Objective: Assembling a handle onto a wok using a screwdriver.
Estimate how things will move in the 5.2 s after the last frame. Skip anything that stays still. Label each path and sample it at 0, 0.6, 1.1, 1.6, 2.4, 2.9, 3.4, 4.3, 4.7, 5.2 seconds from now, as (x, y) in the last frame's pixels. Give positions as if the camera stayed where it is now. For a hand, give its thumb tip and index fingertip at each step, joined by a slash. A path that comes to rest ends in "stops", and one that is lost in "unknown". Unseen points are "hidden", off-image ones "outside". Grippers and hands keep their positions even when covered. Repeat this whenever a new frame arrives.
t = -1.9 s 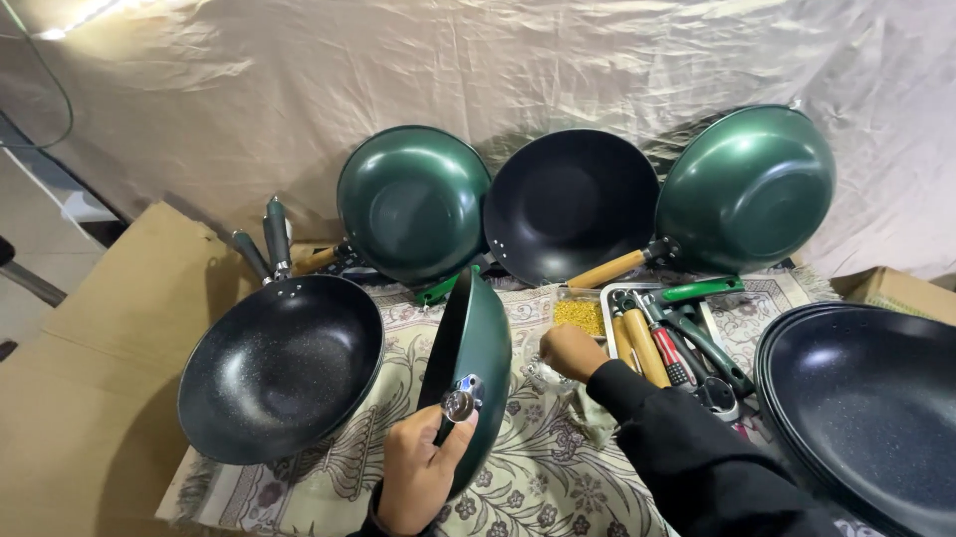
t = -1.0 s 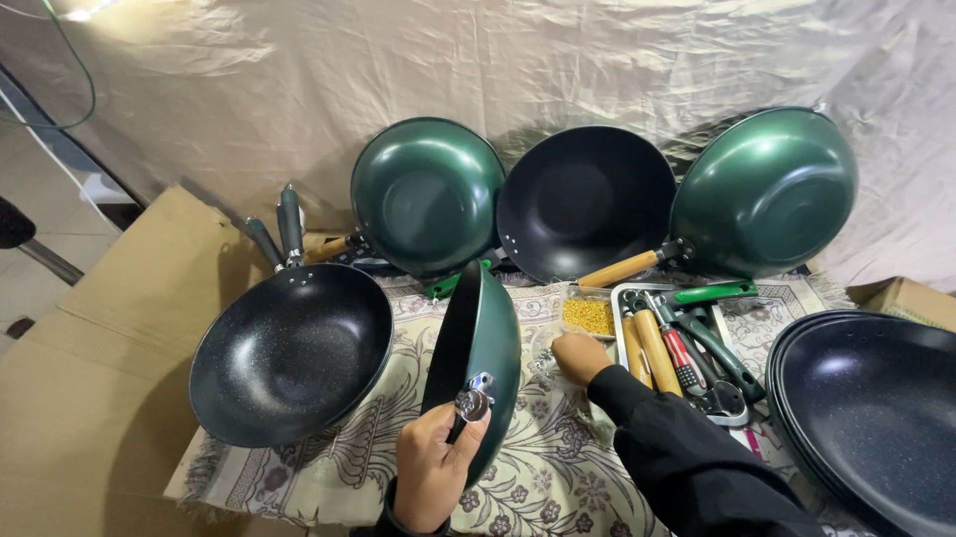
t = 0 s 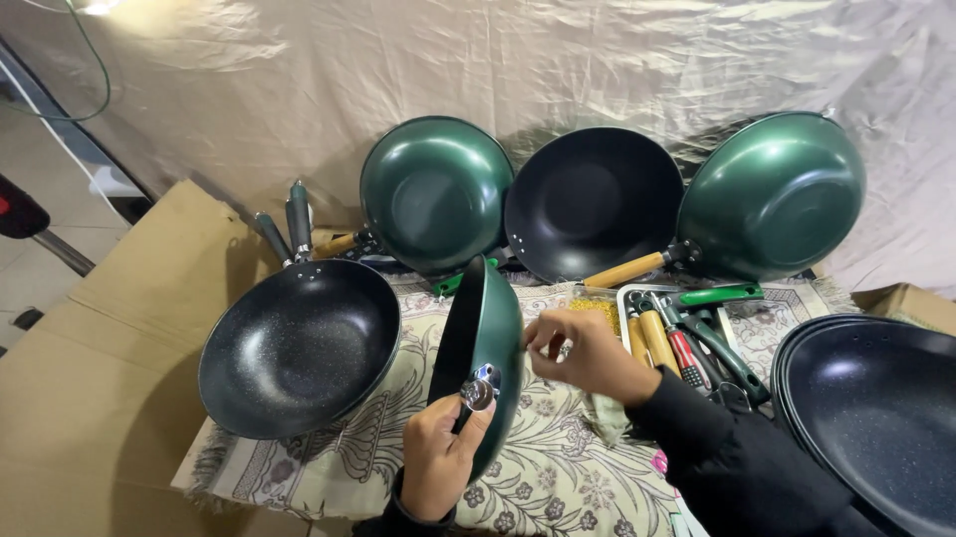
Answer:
left hand: (489, 402)/(457, 439) (489, 405)/(482, 422) (492, 407)/(479, 429) (493, 408)/(480, 430) (491, 406)/(480, 426) (491, 407)/(475, 434) (496, 409)/(482, 436) (493, 409)/(478, 435) stops
right hand: (528, 355)/(549, 357) (499, 406)/(507, 400) (499, 411)/(502, 400) (500, 407)/(499, 395) (501, 406)/(499, 391) (505, 403)/(500, 392) (502, 412)/(512, 402) (506, 408)/(505, 399) (509, 403)/(500, 395) (505, 418)/(499, 399)

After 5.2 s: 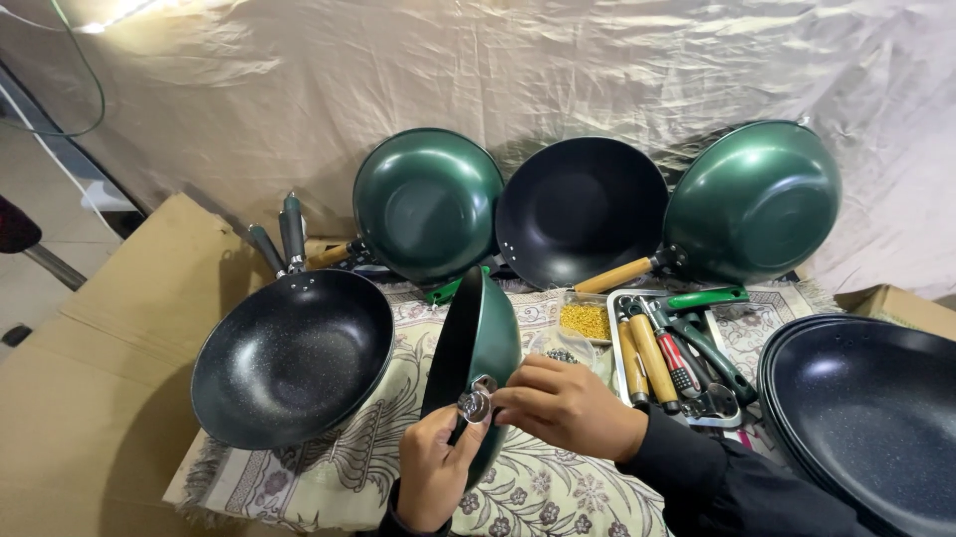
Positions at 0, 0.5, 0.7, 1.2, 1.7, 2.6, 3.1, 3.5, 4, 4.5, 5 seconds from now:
left hand: (483, 414)/(468, 441) (484, 416)/(474, 438) (484, 416)/(472, 441) (487, 417)/(470, 444) (485, 419)/(475, 441) (485, 417)/(479, 443) (484, 417)/(475, 444) (480, 412)/(487, 426) (471, 410)/(474, 420) (479, 411)/(487, 405) (480, 410)/(488, 407)

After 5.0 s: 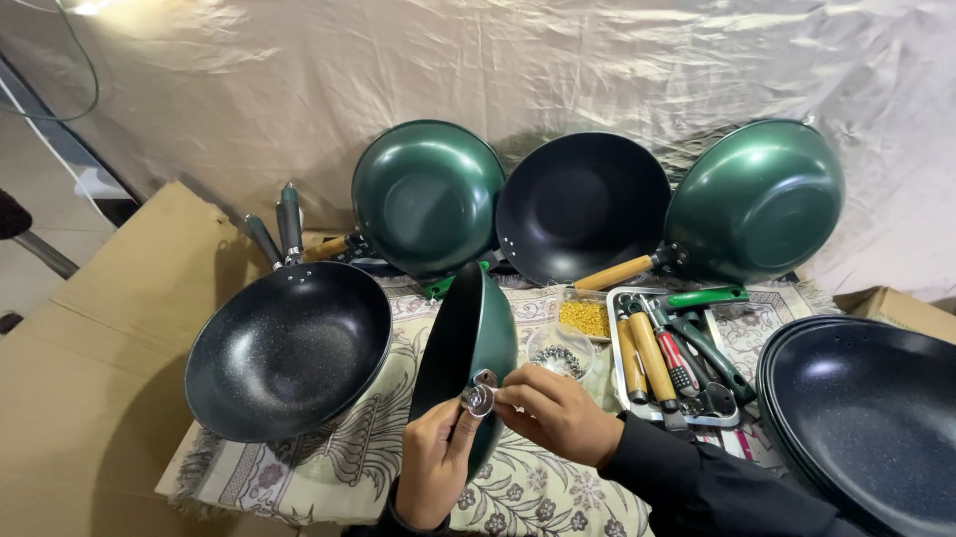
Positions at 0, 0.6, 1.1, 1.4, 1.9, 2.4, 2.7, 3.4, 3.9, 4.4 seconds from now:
dark wok handle with chrome end cap: (476, 400) (476, 403) (483, 389) (478, 390) (483, 393) (482, 400) (481, 396) (458, 400) (451, 403) (462, 410)
left hand: (480, 408)/(488, 404) (479, 411)/(487, 405) (481, 413)/(479, 376) (475, 416)/(472, 377) (481, 416)/(482, 379) (473, 418)/(476, 395) (474, 411)/(468, 402) (446, 413)/(444, 394) (438, 413)/(440, 397) (449, 416)/(455, 404)
right hand: (495, 408)/(500, 398) (499, 411)/(494, 396) (496, 393)/(504, 399) (500, 402)/(499, 390) (494, 399)/(512, 402) (496, 385)/(506, 381) (495, 386)/(502, 380) (560, 359)/(539, 361) (544, 357)/(544, 367) (573, 316)/(570, 319)

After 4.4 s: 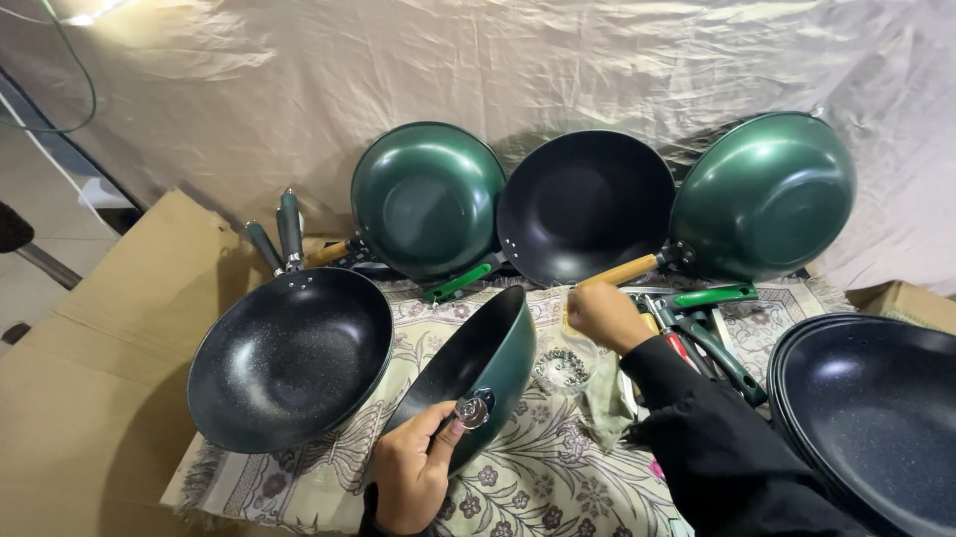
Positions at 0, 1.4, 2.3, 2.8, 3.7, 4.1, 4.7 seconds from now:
dark wok handle with chrome end cap: (471, 413) (483, 417) (503, 413) (480, 415) (479, 417) (479, 415) (491, 416)
left hand: (458, 421)/(463, 407) (472, 424)/(476, 411) (499, 430)/(495, 397) (471, 422)/(478, 390) (469, 429)/(473, 393) (471, 427)/(477, 391) (489, 417)/(491, 393)
right hand: (582, 315)/(579, 318) (480, 381)/(489, 384) (510, 385)/(516, 390) (540, 307)/(542, 299) (565, 350)/(566, 356) (563, 316)/(568, 314) (515, 408)/(535, 412)

